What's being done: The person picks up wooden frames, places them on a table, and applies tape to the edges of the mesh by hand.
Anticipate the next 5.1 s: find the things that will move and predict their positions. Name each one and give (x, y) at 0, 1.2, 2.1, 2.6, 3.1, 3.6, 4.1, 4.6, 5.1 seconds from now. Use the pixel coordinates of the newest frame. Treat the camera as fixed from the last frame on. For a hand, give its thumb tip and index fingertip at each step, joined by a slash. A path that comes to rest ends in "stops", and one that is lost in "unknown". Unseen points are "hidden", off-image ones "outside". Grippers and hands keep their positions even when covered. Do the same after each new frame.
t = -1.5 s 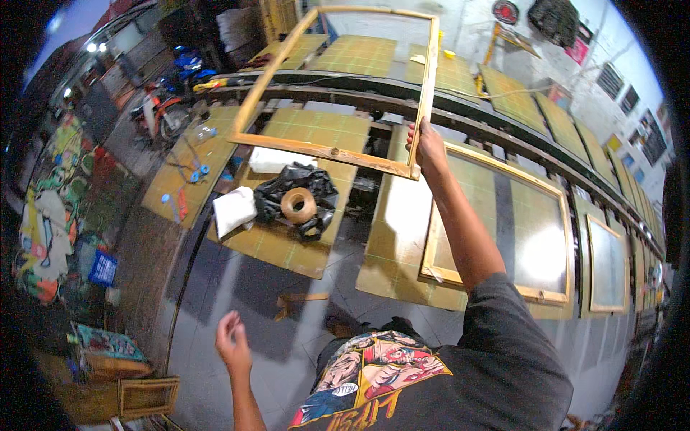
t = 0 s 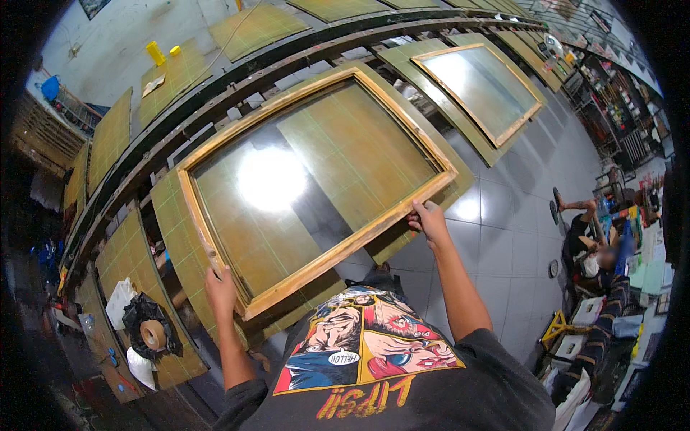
bare wooden frame: (310, 178) (324, 160) stops
wooden frame with mesh screen: (480, 89) (480, 89) (480, 89) (489, 92) (479, 94) (475, 100) (486, 105) stops
left hand: (223, 266)/(219, 271) (300, 220)/(282, 200) (477, 124)/(469, 102) (465, 125)/(448, 116) (473, 151)/(464, 148) (482, 157)/(473, 153) (472, 172)/(463, 165) (475, 167)/(467, 161) (478, 165)/(470, 158)
right hand: (414, 199)/(412, 208) (443, 267)/(448, 261) (542, 199)/(540, 196) (535, 113)/(535, 109) (523, 92)/(522, 93) (520, 92)/(520, 90) (463, 118)/(452, 109) (453, 117)/(442, 115) (458, 120)/(446, 117)

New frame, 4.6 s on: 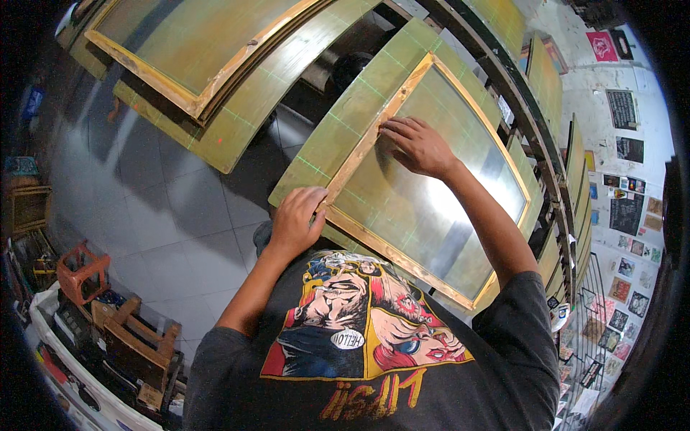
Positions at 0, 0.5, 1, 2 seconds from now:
wooden frame with mesh screen: (433, 181) (434, 176) (437, 176) (444, 225)
left hand: (322, 211)/(324, 192) (326, 213)/(328, 194) (327, 216)/(327, 199) (215, 285)/(209, 285)
right hand: (394, 153)/(382, 130) (390, 159)/(382, 137) (399, 140)/(400, 114) (294, 218)/(295, 213)

